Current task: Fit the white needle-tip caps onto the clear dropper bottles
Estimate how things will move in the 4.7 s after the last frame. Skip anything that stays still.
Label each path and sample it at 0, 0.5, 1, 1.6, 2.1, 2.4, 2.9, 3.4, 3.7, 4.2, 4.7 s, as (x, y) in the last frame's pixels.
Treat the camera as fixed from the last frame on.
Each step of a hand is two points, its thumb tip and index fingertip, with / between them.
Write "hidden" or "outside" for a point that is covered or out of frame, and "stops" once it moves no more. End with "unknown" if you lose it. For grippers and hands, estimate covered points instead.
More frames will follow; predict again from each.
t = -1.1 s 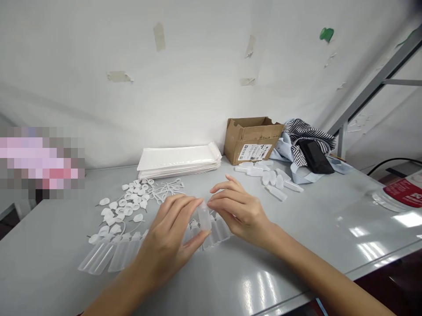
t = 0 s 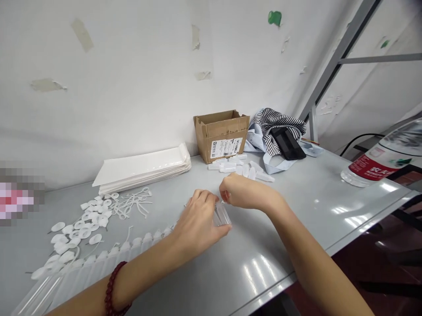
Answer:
clear dropper bottle: hidden hidden hidden hidden (228, 172) (226, 172) (168, 211) (156, 229) (158, 228) (154, 234) (148, 244)
white needle-tip cap: hidden hidden hidden hidden hidden (90, 201) (104, 209) (133, 228) (140, 229) (145, 232) (142, 231)
left hand: (226, 224)/(222, 207) (224, 224)/(219, 214) (190, 207)/(183, 192) (113, 214)/(122, 211) (117, 210)/(124, 212) (90, 197)/(101, 202) (101, 206)/(102, 221) (129, 228)/(127, 237) (136, 235)/(133, 243) (145, 235)/(146, 235) (132, 223)/(136, 244)
right hand: (236, 198)/(227, 206) (231, 201)/(222, 209) (228, 181)/(221, 186) (217, 176)/(218, 171) (232, 176)/(224, 167) (225, 173)/(218, 164) (173, 214)/(154, 205) (159, 236)/(145, 221) (160, 235)/(142, 221) (160, 235)/(129, 231) (150, 245)/(136, 227)

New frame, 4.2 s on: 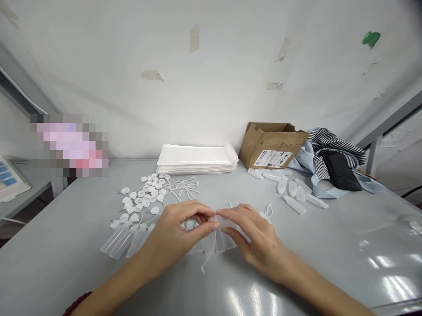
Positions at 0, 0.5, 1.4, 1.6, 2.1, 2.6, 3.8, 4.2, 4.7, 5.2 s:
clear dropper bottle: (228, 223) (222, 231) (225, 231) (225, 232) (230, 236) (248, 224) (278, 227) stops
white needle-tip cap: (215, 219) (216, 216) (222, 214) (223, 216) (227, 219) (243, 210) hidden (269, 215) stops
left hand: (218, 222)/(216, 221) (211, 207)/(209, 226) (219, 231)/(226, 212) (219, 231)/(228, 214) (226, 237)/(235, 217) (246, 232)/(252, 206) (280, 236)/(277, 219) (242, 224)/(239, 199) (165, 188)/(169, 186) (169, 202)/(183, 199)
right hand: (229, 225)/(215, 214) (225, 232)/(214, 212) (248, 202)/(246, 180) (249, 204)/(247, 190) (247, 217)/(234, 220) (260, 204)/(251, 211) (288, 211)/(282, 222) (291, 212)/(279, 218) (271, 184)/(261, 181) (247, 181)/(247, 173)

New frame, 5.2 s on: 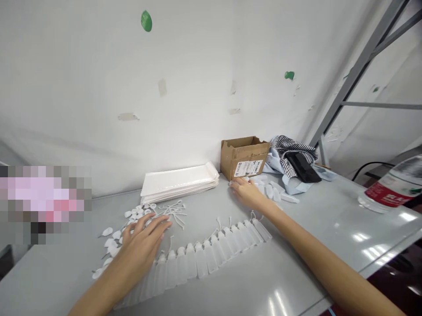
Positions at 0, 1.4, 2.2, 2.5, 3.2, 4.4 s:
clear dropper bottle: (235, 183) (234, 195) (213, 257) (214, 258) (216, 253) (211, 251)
white needle-tip cap: hidden (150, 213) (200, 253) (203, 256) (205, 246) (201, 245)
left hand: (158, 232)/(172, 225) (152, 215)/(147, 210) (180, 275)/(199, 261) (178, 279)/(202, 266) (188, 278)/(206, 270) (183, 261)/(198, 254)
right hand: (231, 193)/(230, 185) (228, 196)/(224, 192) (205, 259)/(210, 257) (206, 259)/(213, 262) (207, 253)/(211, 256) (202, 256)/(211, 255)

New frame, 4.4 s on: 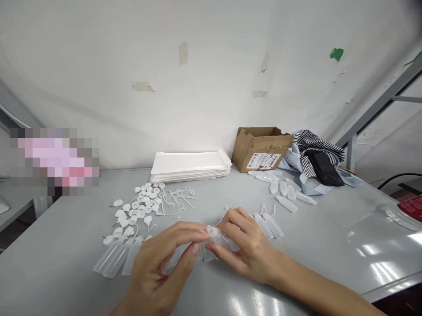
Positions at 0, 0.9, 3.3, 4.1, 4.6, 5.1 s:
clear dropper bottle: (221, 239) (218, 250) outside outside outside outside
white needle-tip cap: (211, 231) (209, 244) (158, 301) (147, 286) (148, 282) (148, 282)
left hand: (192, 244)/(210, 241) (204, 244)/(211, 244) outside/(173, 295) outside/(147, 281) (142, 235)/(144, 228) (162, 216)/(163, 221)
right hand: (211, 243)/(220, 242) (211, 250)/(218, 250) (245, 194)/(237, 202) (239, 203)/(234, 213) (252, 180)/(248, 187) (268, 178)/(267, 176)

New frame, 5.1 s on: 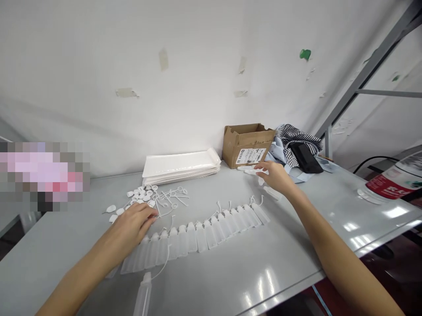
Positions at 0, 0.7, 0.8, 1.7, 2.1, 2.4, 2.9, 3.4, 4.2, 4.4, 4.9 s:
clear dropper bottle: (261, 170) (254, 171) (252, 173) (201, 225) (201, 229) (201, 231) (202, 228) (203, 229) (202, 236) stops
white needle-tip cap: hidden hidden (157, 211) (191, 227) (192, 230) (190, 233) (192, 228) (194, 231) (195, 234) (196, 233) (197, 230)
left hand: (157, 217)/(159, 222) (160, 212)/(162, 218) (161, 211)/(163, 215) (189, 229)/(190, 224) (193, 235)/(191, 232) (197, 237)/(193, 232) (190, 230)/(198, 222) (192, 236)/(198, 224) (193, 241)/(199, 233) (192, 236)/(200, 231) (190, 234)/(199, 229)
right hand: (256, 171)/(254, 170) (249, 173)/(250, 167) (248, 173)/(248, 167) (208, 227)/(198, 227) (204, 235)/(204, 238) (203, 237)/(206, 242) (202, 236)/(207, 235) (202, 238)/(205, 235) (200, 252)/(192, 225) (200, 248)/(192, 224) (199, 242)/(194, 227)

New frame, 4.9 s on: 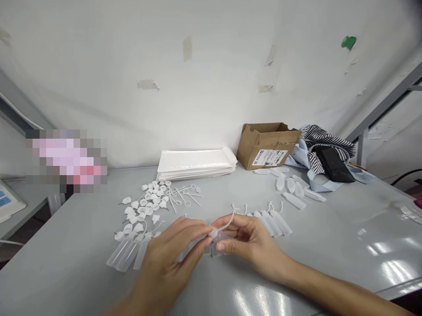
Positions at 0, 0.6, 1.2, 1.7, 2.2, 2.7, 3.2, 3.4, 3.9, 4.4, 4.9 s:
clear dropper bottle: (222, 241) (219, 247) (173, 311) (173, 313) (173, 310) (168, 305) (165, 301) stops
white needle-tip cap: (214, 233) (215, 230) (175, 279) (175, 282) (176, 279) (173, 277) stops
left hand: (206, 238)/(217, 234) (212, 250)/(223, 227) outside/(180, 280) outside/(178, 285) outside/(179, 289) outside/(173, 288) outside/(172, 283) (171, 286)/(175, 256) (159, 193)/(166, 195) (157, 198)/(168, 192) (158, 201)/(171, 200)
right hand: (216, 249)/(211, 231) (215, 237)/(221, 231) (208, 314)/(196, 279) (200, 315)/(183, 302) (198, 311)/(182, 297) (195, 315)/(179, 301) outside/(178, 304) outside/(184, 308) (255, 177)/(251, 177) (272, 172)/(270, 173) (278, 177)/(277, 178)

